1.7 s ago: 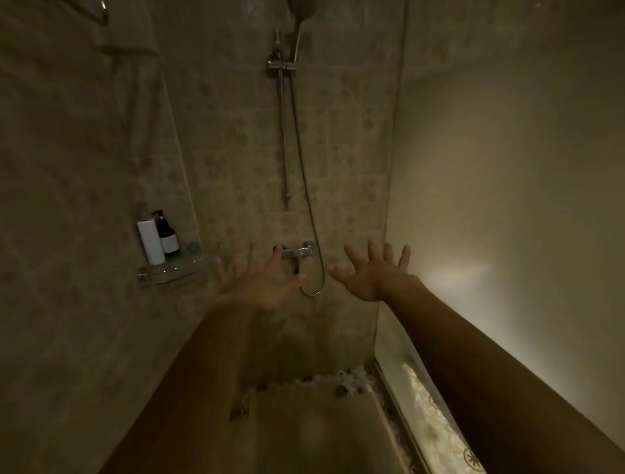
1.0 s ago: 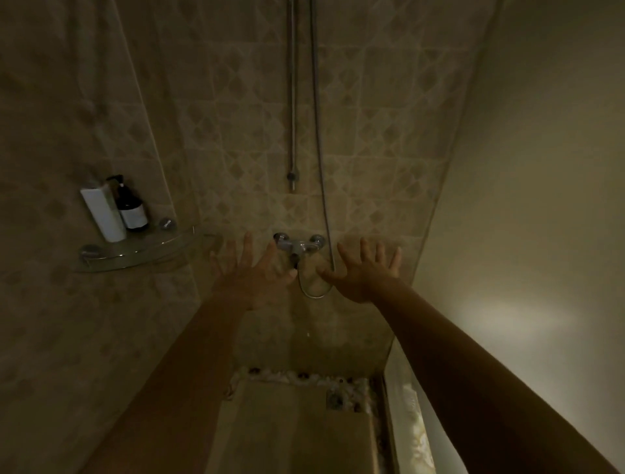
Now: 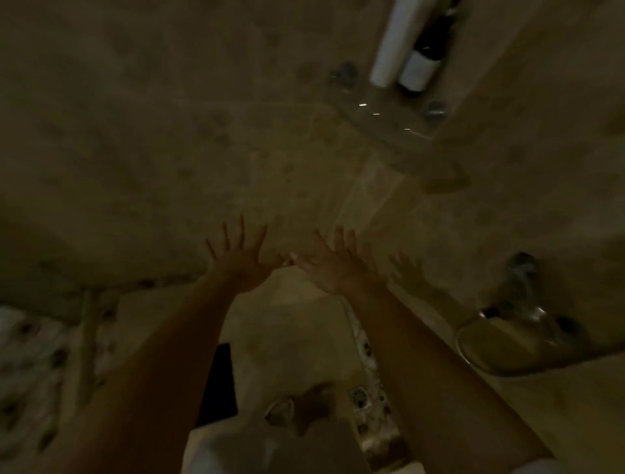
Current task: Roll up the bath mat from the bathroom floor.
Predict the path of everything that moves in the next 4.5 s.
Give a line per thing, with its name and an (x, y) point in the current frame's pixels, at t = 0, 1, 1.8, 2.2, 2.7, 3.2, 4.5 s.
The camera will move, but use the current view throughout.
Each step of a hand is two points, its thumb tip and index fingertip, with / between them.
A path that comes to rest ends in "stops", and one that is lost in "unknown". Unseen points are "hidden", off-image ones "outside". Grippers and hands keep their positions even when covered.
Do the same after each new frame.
black rubber bath mat: (217, 388) (217, 388) (217, 388) (217, 388) (165, 401) (171, 399) (172, 398)
left hand: (289, 253)/(264, 221) (137, 423)/(87, 451) (135, 429)/(114, 451) (132, 426)/(108, 444) (118, 441)/(117, 441) (131, 436)/(123, 438) (136, 436)/(124, 438)
right hand: (292, 252)/(314, 227) (131, 412)/(118, 375) (138, 398)/(124, 387) (124, 393)/(107, 394) (123, 388)/(122, 390) (131, 387)/(124, 389) (137, 376)/(129, 384)

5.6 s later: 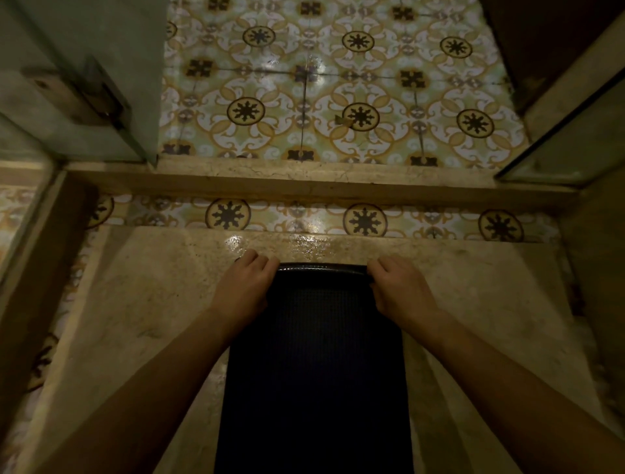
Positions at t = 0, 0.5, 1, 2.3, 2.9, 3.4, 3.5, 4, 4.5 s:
black rubber bath mat: (315, 367) (316, 374) (316, 378) (318, 386) (318, 393) (317, 400) (316, 401) (316, 404) (317, 408)
left hand: (256, 295)/(267, 279) (255, 294)/(269, 275) (260, 301)/(270, 280) (268, 294)/(280, 284) (266, 304)/(279, 294) (266, 308)/(277, 298) (267, 306)/(275, 299) (268, 310)/(278, 294) (267, 321)/(275, 308)
right hand: (382, 291)/(376, 278) (379, 290)/(373, 278) (381, 301)/(366, 276) (377, 302)/(368, 287) (378, 308)/(363, 290) (381, 308)/(368, 295) (381, 310)/(368, 295) (376, 317)/(367, 300) (378, 332)/(372, 316)

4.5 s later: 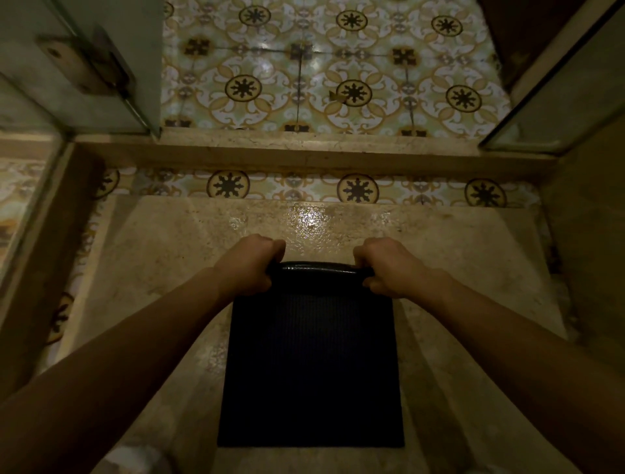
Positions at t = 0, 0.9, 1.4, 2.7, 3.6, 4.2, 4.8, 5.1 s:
black rubber bath mat: (312, 354) (313, 356) (313, 360) (312, 368) (312, 373) (313, 379) (313, 385) (313, 387)
left hand: (266, 275)/(273, 264) (270, 276)/(278, 268) (272, 284)/(282, 274) (268, 307)/(278, 287) (259, 314)/(270, 301) (259, 323)/(275, 302) (252, 339)/(269, 319) (250, 351)/(266, 326)
right hand: (368, 283)/(362, 270) (368, 283)/(355, 271) (369, 293)/(356, 274) (372, 309)/(360, 291) (374, 326)/(362, 303) (376, 334)/(367, 311) (379, 346)/(372, 330) (380, 347)/(370, 330)

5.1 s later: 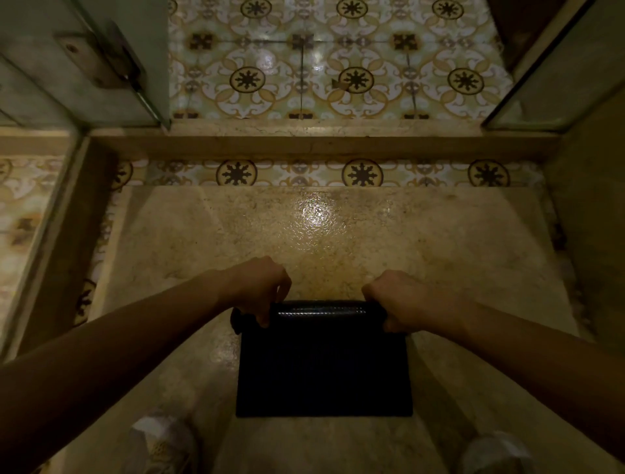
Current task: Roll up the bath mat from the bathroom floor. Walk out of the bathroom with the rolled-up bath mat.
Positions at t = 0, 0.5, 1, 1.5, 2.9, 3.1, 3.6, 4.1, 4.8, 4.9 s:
black rubber bath mat: (324, 358) (325, 359) (324, 365) (324, 370) (328, 288) (336, 293) (332, 301) (316, 170) hidden hidden
left hand: (264, 325)/(278, 302) (266, 329)/(282, 303) (265, 334)/(278, 319) (265, 353)/(285, 322) (276, 283)/(286, 258) (286, 299)/(301, 269) (286, 320)/(292, 283) (204, 228)/(238, 168) unknown
right hand: (387, 319)/(377, 304) (385, 326)/(375, 304) (386, 341)/(376, 318) (387, 355)/(376, 326) (387, 285)/(379, 264) (389, 300)/(378, 273) (385, 317)/(374, 282) (430, 214)/(429, 132) unknown

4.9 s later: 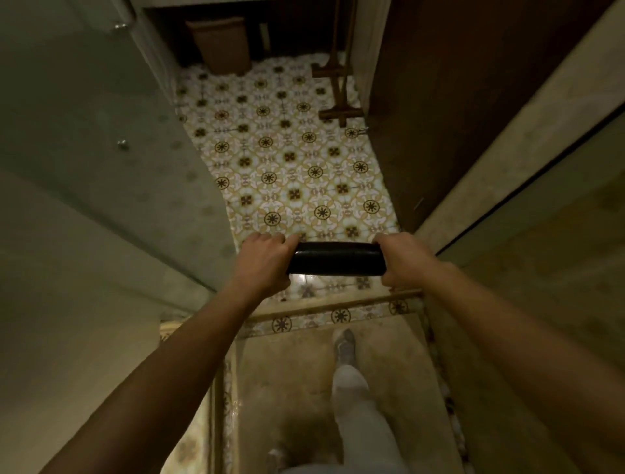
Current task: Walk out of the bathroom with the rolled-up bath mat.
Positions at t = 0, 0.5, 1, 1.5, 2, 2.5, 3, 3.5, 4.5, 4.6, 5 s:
black rubber bath mat: (336, 258) (334, 152) (286, 66) (268, 19) outside outside outside outside outside outside outside
left hand: (283, 272)/(293, 244) (294, 170)/(297, 150) (253, 79)/(256, 63) (241, 34)/(241, 18) (237, 8)/outside outside outside outside outside outside outside
right hand: (385, 276)/(377, 252) (380, 162)/(373, 142) (322, 74)/(316, 56) (301, 21)/(295, 8) outside outside outside outside outside outside outside

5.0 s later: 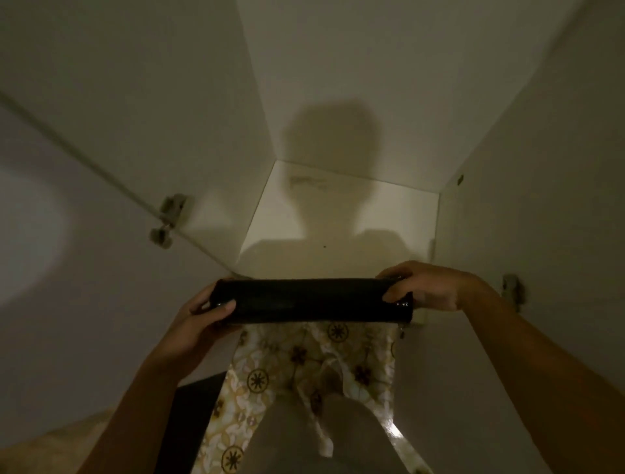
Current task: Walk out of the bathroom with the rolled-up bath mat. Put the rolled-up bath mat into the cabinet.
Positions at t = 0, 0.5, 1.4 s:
black rubber bath mat: (312, 300) (325, 206) (316, 163)
left hand: (230, 304)/(238, 283) (276, 197)/(276, 198) (288, 152)/(284, 156)
right hand: (382, 300)/(371, 291) (376, 209)/(376, 207) (346, 169)/(350, 166)

